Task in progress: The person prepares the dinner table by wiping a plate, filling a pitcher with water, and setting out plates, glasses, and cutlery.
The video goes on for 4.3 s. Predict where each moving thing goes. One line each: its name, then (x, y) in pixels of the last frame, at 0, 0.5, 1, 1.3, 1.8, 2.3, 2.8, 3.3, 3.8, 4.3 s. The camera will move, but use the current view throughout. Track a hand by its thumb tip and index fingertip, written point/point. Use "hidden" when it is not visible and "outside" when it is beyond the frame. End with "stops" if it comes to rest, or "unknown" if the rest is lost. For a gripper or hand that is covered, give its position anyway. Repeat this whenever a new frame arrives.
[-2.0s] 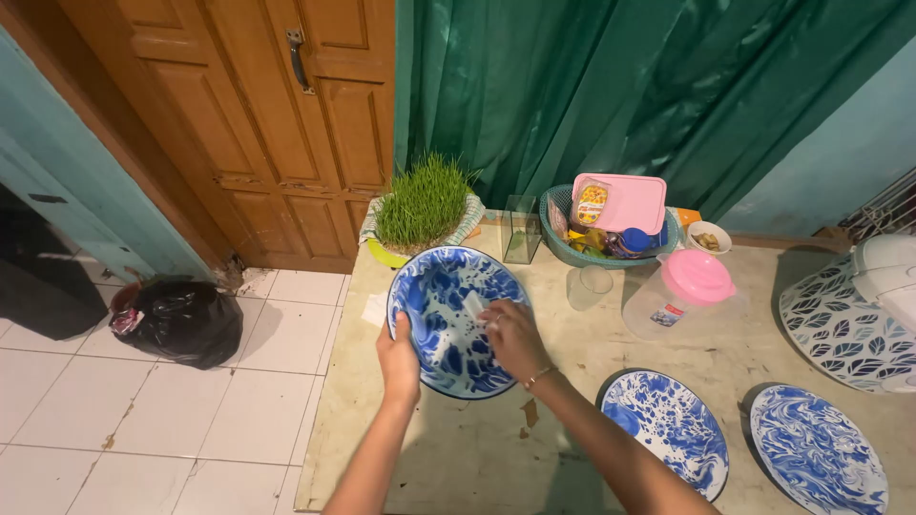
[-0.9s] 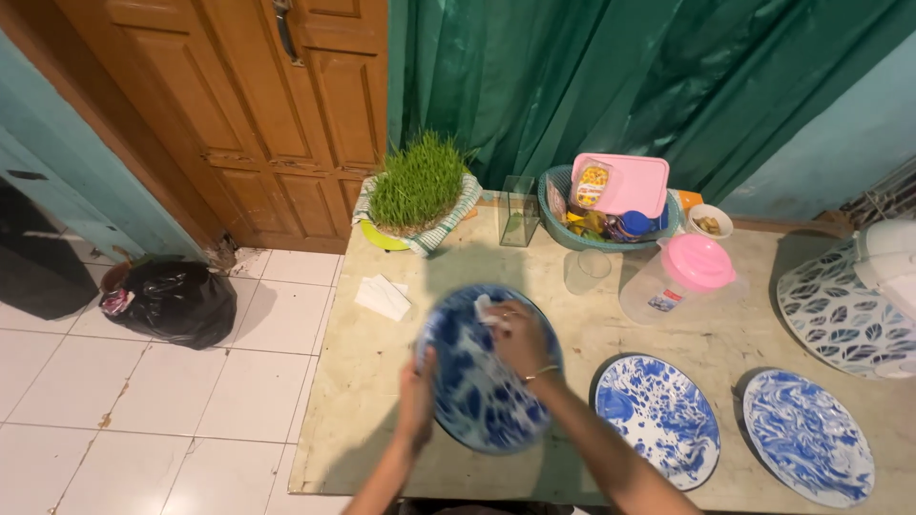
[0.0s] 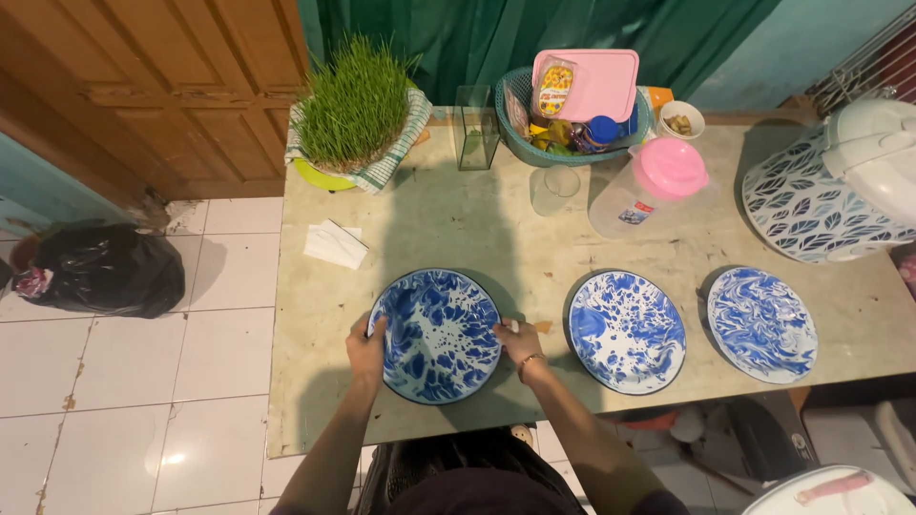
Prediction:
blue and white marbled plate: (435, 336) (431, 345) (452, 350) (452, 350) (452, 350) (452, 350) (452, 350) (452, 350) hidden hidden
crumpled white tissue: (510, 328) (503, 333) (505, 305) (475, 276) (424, 226) (424, 226) (424, 226) (424, 226) hidden hidden
round pink pitcher lid: (670, 167) (670, 167) (670, 167) (670, 167) (658, 185) (659, 182) (543, 246) (536, 264) hidden hidden
left hand: (384, 318)/(382, 311) (382, 333)/(373, 319) (482, 304)/(470, 276) (479, 262)/(483, 258) (546, 191)/(547, 184) (604, 172)/(606, 175) (482, 201)/(484, 202) (308, 340)/(313, 327) outside outside
right hand: (495, 324)/(494, 322) (489, 336)/(493, 338) (520, 292)/(511, 287) (561, 280)/(544, 270) (659, 186)/(661, 170) (663, 189)/(659, 170) (562, 240)/(552, 236) (573, 242)/(567, 239) (167, 264)/(160, 265) outside

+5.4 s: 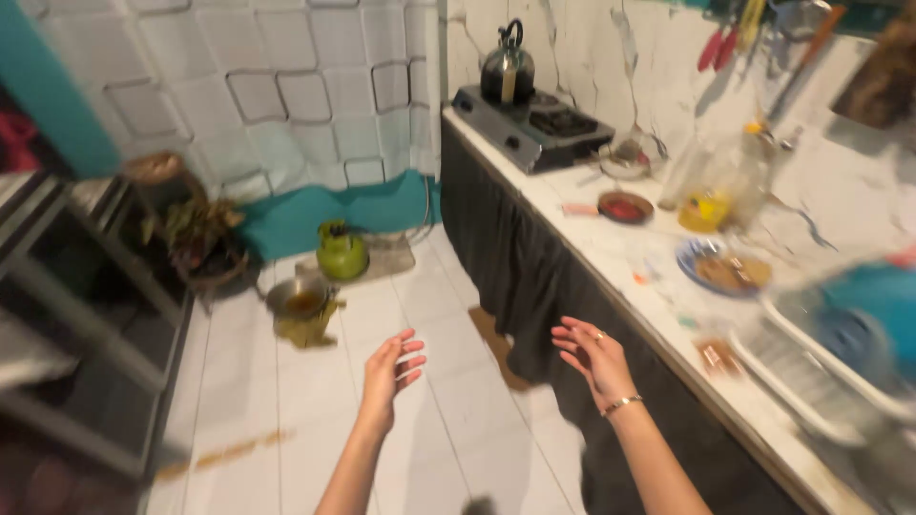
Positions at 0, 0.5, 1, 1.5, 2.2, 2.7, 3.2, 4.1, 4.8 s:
steel kettle with black handle: (507, 72) (507, 72) (507, 72) (507, 72) (521, 141) (477, 83) (414, 36) (381, 46) (382, 81)
small yellowish squeeze bottle: (508, 86) (508, 86) (508, 86) (545, 144) (571, 178) (571, 178) hidden hidden hidden
left hand: (396, 341)/(412, 333) (376, 228)/(386, 228) (430, 140)/(439, 144) (481, 130)/(489, 134) (539, 145)/(545, 149) (515, 70)/(521, 75) outside/(495, 7) (516, 67)/(528, 75) (641, 106)/(654, 130)
right hand: (577, 328)/(565, 319) (519, 197)/(522, 192) (512, 156)/(537, 148) (553, 179)/(577, 172) (569, 130)/(573, 137) (535, 56)/(538, 65) outside (394, 15)/(388, 39) (299, 22)/(276, 94)

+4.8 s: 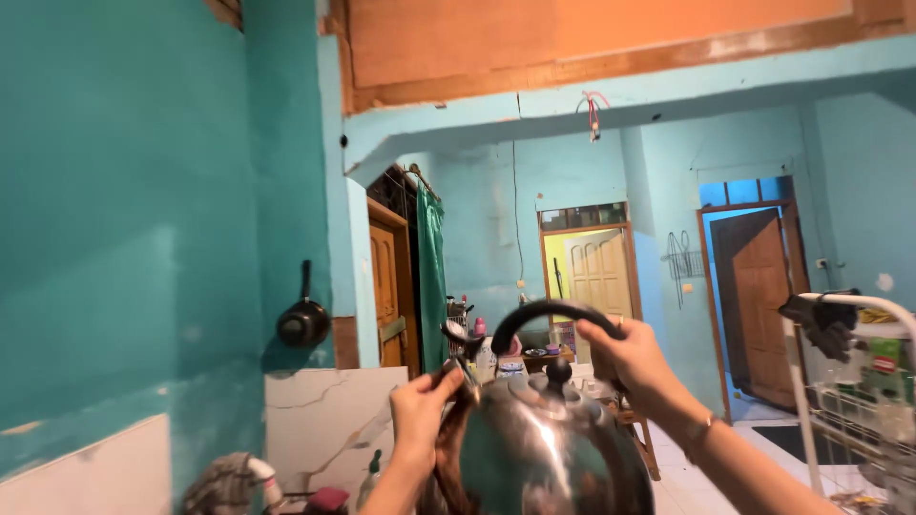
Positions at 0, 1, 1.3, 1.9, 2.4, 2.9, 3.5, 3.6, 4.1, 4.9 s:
steel kettle with black handle: (544, 451) (545, 353) (542, 342) (541, 333) (541, 325) (543, 328) (531, 327) (530, 324) (524, 314) (525, 332)
left hand: (457, 373)/(461, 375) (512, 313)/(511, 313) (514, 304)/(513, 305) (520, 300)/(516, 300) (520, 302)/(518, 302) (523, 315)/(521, 315) (511, 328)/(507, 330) (508, 329)/(505, 331) (504, 324)/(501, 324) (493, 366)/(485, 368)
right hand: (585, 328)/(598, 344) (572, 290)/(577, 298) (563, 285)/(566, 291) (557, 285)/(558, 289) (551, 288)/(552, 291) (550, 302)/(551, 304) (537, 315)/(539, 317) (534, 315)/(535, 317) (523, 312)/(521, 313) (519, 327)/(518, 328)

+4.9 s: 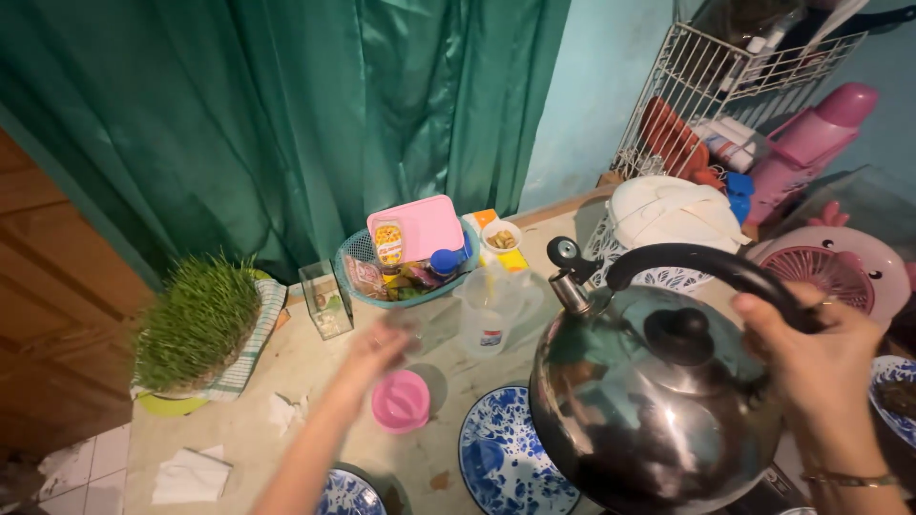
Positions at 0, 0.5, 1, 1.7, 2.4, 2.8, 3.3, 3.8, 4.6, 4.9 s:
steel kettle with black handle: (655, 393) (614, 397) (611, 382) (609, 335) (606, 329) (603, 323) (604, 315) (605, 304) (594, 279) (591, 274)
left hand: (401, 342)/(410, 313) (503, 337)/(526, 340) (497, 334)/(530, 342) (506, 326)/(532, 320) (509, 323)/(537, 322) (506, 324)/(536, 322) (506, 322)/(537, 319) (505, 317)/(536, 314) (509, 315)/(533, 308) (511, 313)/(533, 307)
right hand: (741, 300)/(744, 296) (628, 289)/(641, 266) (606, 258)/(599, 238) (527, 213)/(524, 198) (516, 210)/(509, 198) (507, 212)/(502, 200) (496, 211)/(492, 200) (490, 206)/(483, 195) (461, 215)/(453, 205) (454, 220)/(449, 207)

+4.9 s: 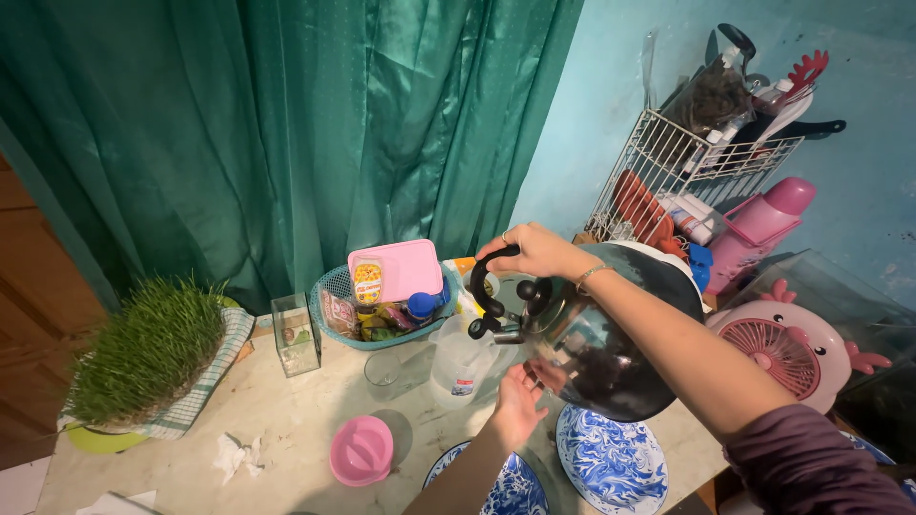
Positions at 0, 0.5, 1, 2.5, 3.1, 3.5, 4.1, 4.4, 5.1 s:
round pink pitcher lid: (362, 451) (362, 451) (362, 451) (362, 451) (362, 451) (362, 451) (362, 451) (362, 451) (375, 467)
steel kettle with black handle: (607, 332) (608, 331) (614, 369) (748, 422) (744, 424) (731, 412) (730, 404) stops
left hand: (521, 364)/(542, 360) (521, 363)/(540, 360) (514, 359)/(535, 357) (704, 351)/(704, 353) (677, 378)/(674, 377) (687, 407)/(675, 389) (674, 409)/(668, 395) (468, 455)/(465, 442) (339, 500)/(344, 495)
right hand: (489, 271)/(482, 258) (483, 273)/(477, 261) (562, 263)/(554, 248) (825, 393)/(821, 383) (792, 372)/(793, 358) (754, 348)/(752, 334) (720, 333)/(715, 327) (593, 412)/(580, 406) (399, 476)/(398, 474)

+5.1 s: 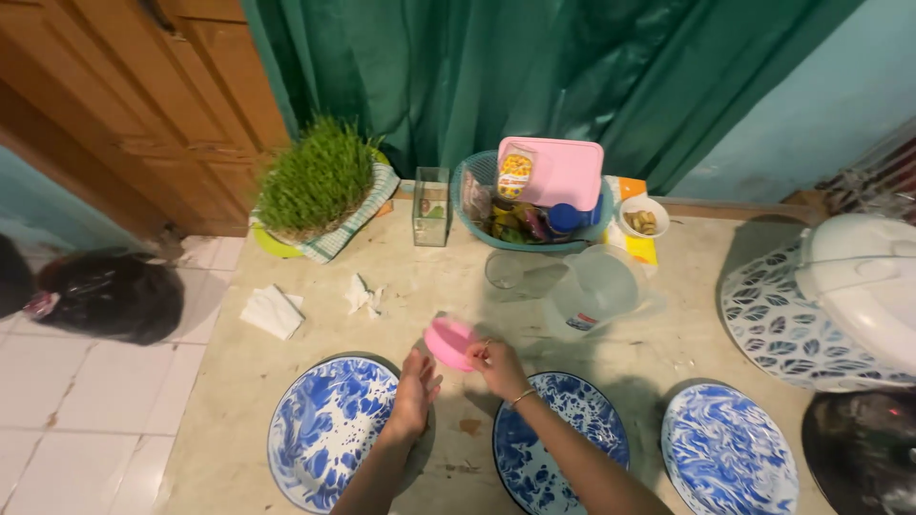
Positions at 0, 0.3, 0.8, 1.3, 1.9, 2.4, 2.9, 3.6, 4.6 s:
round pink pitcher lid: (452, 343) (484, 326) (587, 261) (595, 260) (599, 269) (610, 267) (622, 274) stops
left hand: (417, 354)/(423, 352) (453, 314)/(468, 307) (567, 234)/(553, 235) (553, 234)/(544, 231) (557, 249)/(546, 238) (559, 262)/(549, 239) (652, 310)/(639, 272) outside outside
right hand: (472, 359)/(471, 358) (517, 342)/(513, 337) (585, 272)/(594, 248) (583, 260)/(592, 250) (590, 270)/(594, 258) (596, 270)/(592, 248) (717, 315)/(709, 305) outside outside

